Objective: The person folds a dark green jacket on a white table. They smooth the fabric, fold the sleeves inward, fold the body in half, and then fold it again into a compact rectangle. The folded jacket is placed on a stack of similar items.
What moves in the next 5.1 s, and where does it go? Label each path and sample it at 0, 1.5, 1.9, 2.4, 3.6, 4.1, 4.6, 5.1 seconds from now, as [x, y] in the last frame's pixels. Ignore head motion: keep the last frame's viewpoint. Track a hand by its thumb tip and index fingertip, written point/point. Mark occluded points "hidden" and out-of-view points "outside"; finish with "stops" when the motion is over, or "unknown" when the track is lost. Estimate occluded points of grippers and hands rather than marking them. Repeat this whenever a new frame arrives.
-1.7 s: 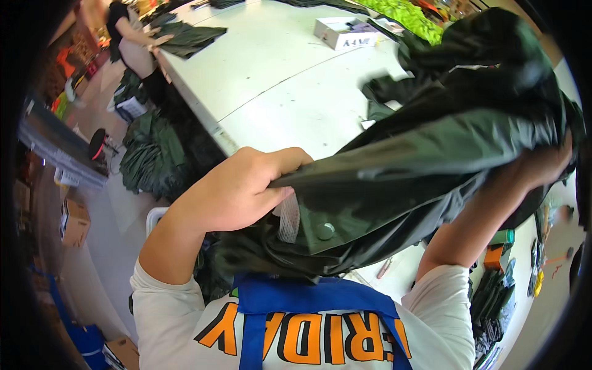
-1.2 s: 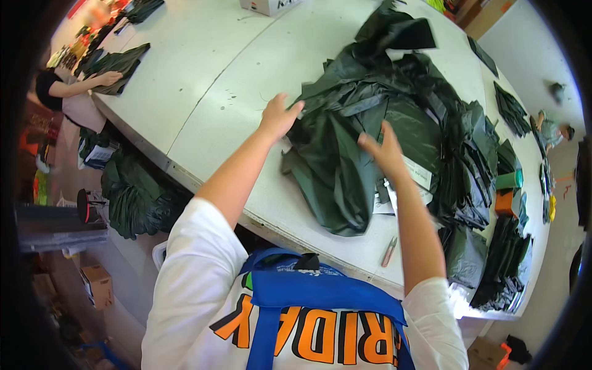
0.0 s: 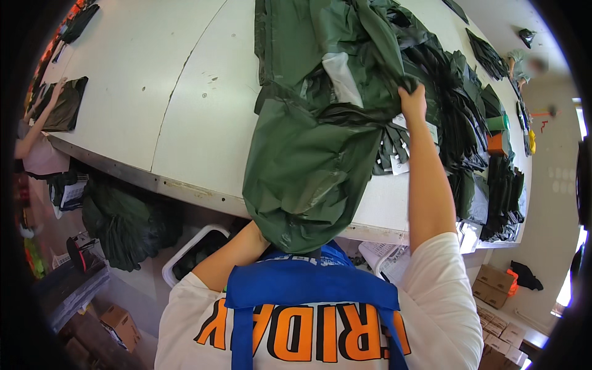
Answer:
dark green jacket: [324, 106] [342, 128] [343, 127] [347, 141] [333, 145] [335, 142] [338, 130] [331, 126]
left hand: [302, 187]/[319, 184] [286, 206]/[300, 195] [284, 196]/[295, 183] [257, 192]/[272, 189] [270, 178]/[259, 163] [269, 203]/[268, 194] [333, 211]/[336, 187] [337, 206]/[344, 190]
right hand: [399, 88]/[415, 85] [415, 207]/[410, 199] [403, 209]/[409, 194] [377, 245]/[370, 240] [407, 212]/[420, 201] [346, 244]/[344, 228] [344, 209]/[351, 191] [363, 211]/[365, 193]

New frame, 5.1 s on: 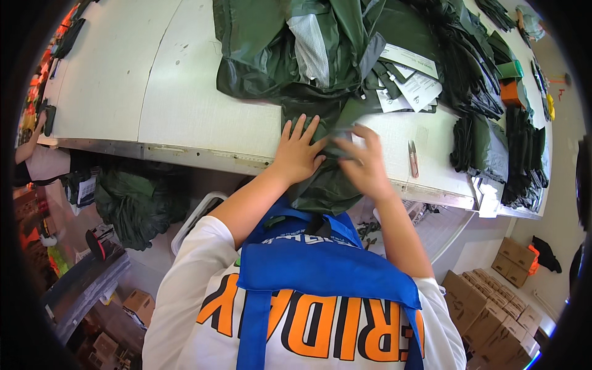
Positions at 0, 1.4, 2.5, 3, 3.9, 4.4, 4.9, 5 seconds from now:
dark green jacket: [296, 65] [297, 63] [297, 55] [297, 55] [279, 36] [265, 49] [268, 58] [268, 56]
left hand: [320, 156]/[327, 137] [315, 177]/[322, 163] [319, 145]/[321, 132] [315, 119]/[313, 112] [276, 113]/[275, 102] [321, 134]/[321, 121] [321, 144]/[318, 139] [323, 144]/[318, 140]
right hand: [346, 156]/[345, 135] [364, 108]/[367, 100] [334, 142]/[334, 131] [340, 129]/[340, 116] [339, 113]/[343, 106] [331, 124]/[332, 115] [340, 142]/[335, 128] [340, 141]/[336, 127]

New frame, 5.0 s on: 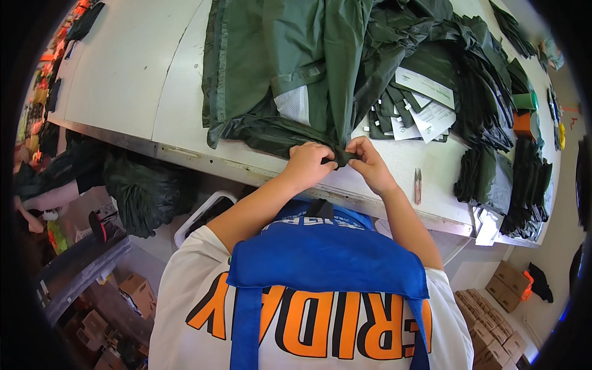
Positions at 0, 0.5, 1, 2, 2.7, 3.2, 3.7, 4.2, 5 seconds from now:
dark green jacket: [287, 74] [287, 81] [295, 76] [282, 51] [278, 79] [239, 77] [238, 71] [237, 77] [241, 74]
small thread snips: [417, 186] [417, 186] [422, 184] [334, 121] [447, 188] [199, 122] [231, 88] [274, 70] [267, 114]
left hand: [333, 165]/[329, 160] [293, 149]/[290, 148] [224, 136]/[215, 132] [224, 103]/[211, 91] [186, 103]/[196, 92] [188, 131]/[200, 110] [235, 140]/[229, 129] [250, 126]/[243, 105] [243, 122]/[257, 112]
right hand: [349, 164]/[347, 150] [357, 164]/[361, 160] [422, 189]/[435, 184] [329, 132]/[337, 130] [441, 190]/[441, 186] [209, 140]/[217, 112] [239, 103]/[238, 91] [265, 96]/[282, 69] [278, 127]/[290, 108]

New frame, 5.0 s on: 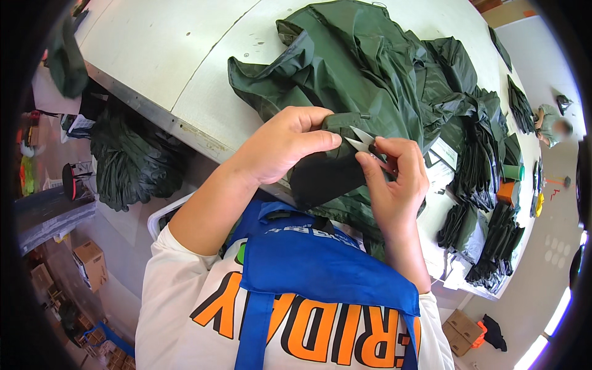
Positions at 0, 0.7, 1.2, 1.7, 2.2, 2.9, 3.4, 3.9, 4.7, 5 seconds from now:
dark green jacket: [347, 97] [320, 115] [307, 108] [319, 112] [325, 111] [301, 144] [302, 149] [331, 142] [325, 156] [315, 154]
small thread snips: [369, 146] [369, 141] [407, 161] [379, 190] [415, 112] [355, 227] [390, 79] [332, 195] [394, 211] [394, 194]
left hand: [338, 142]/[348, 137] [261, 92]/[251, 64] [222, 77]/[219, 83] [258, 76]/[245, 68] [265, 53]/[286, 39] [208, 119]/[212, 92] [323, 119]/[330, 108] [322, 112]/[304, 73] [370, 157]/[365, 145] [372, 153]/[363, 139]
right hand: [361, 156]/[380, 146] [357, 141]/[368, 132] [396, 160]/[401, 167] [372, 195]/[374, 184] [409, 109]/[416, 110] [364, 223]/[362, 216] [385, 86]/[396, 87] [350, 189]/[340, 180] [392, 193]/[400, 191] [388, 187]/[396, 179]

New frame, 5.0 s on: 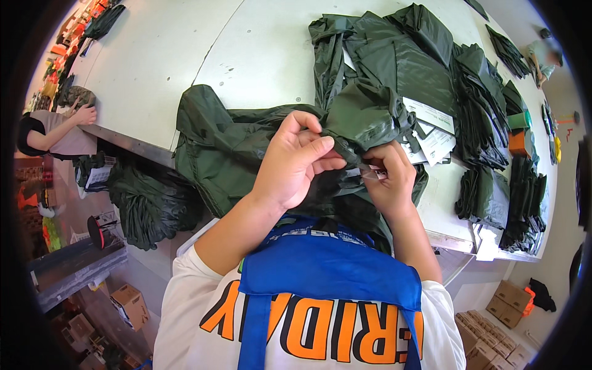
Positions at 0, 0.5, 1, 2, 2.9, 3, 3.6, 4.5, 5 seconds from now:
dark green jacket: [278, 153] [287, 150] [284, 146] [289, 139] [307, 119] [307, 122] [282, 127] [262, 139] [244, 149]
small thread snips: [373, 172] [384, 149] [395, 127] [380, 125] [434, 138] [437, 150] [249, 50] [290, 24] [357, 12]
left hand: [325, 136]/[314, 126] [325, 181]/[308, 168] [322, 188]/[338, 177] [191, 134]/[168, 125] [278, 90]/[292, 96] [280, 85]/[296, 92] [255, 130]/[250, 94] [207, 188]/[196, 192] [199, 190]/[190, 189]
right hand: [367, 167]/[369, 156] [397, 147]/[381, 140] [362, 138]/[371, 134] [378, 131]/[386, 120] [418, 142]/[421, 136] [420, 155]/[423, 148] [262, 81]/[238, 66] [292, 35]/[288, 34] [343, 35]/[337, 31]

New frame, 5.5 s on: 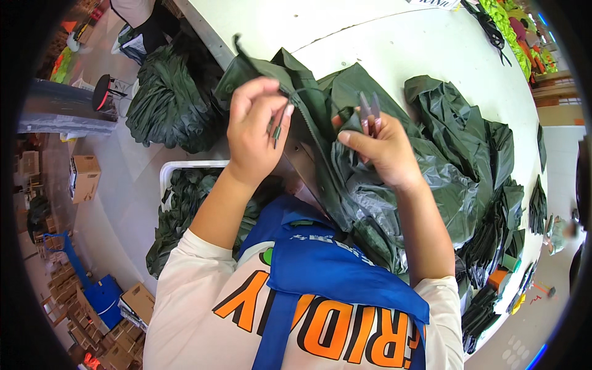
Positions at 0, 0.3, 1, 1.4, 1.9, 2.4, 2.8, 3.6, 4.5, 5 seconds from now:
dark green jacket: [375, 171] [381, 152] [416, 184] [417, 186] [439, 191] [419, 195] [421, 201] [446, 213] [398, 189] [393, 188]
small thread snips: [370, 113] [355, 160] [448, 144] [438, 155] [455, 166] [479, 241] [466, 245] stops
left hand: [290, 107]/[285, 104] [300, 93]/[297, 88] [386, 149]/[392, 148] [387, 155]/[396, 152] [404, 167]/[405, 159] [329, 63]/[314, 53] [311, 22]/[304, 23] [471, 129]/[449, 109] [309, 42]/[296, 32] [373, 194]/[375, 190]
right hand: [340, 137]/[343, 131] [354, 164]/[358, 162] [405, 152]/[408, 140] [404, 156]/[409, 143] [412, 155]/[419, 148] [476, 237]/[477, 238] [441, 271]/[447, 264] [437, 166]/[423, 173] [405, 280]/[409, 280] [396, 263]/[399, 262]

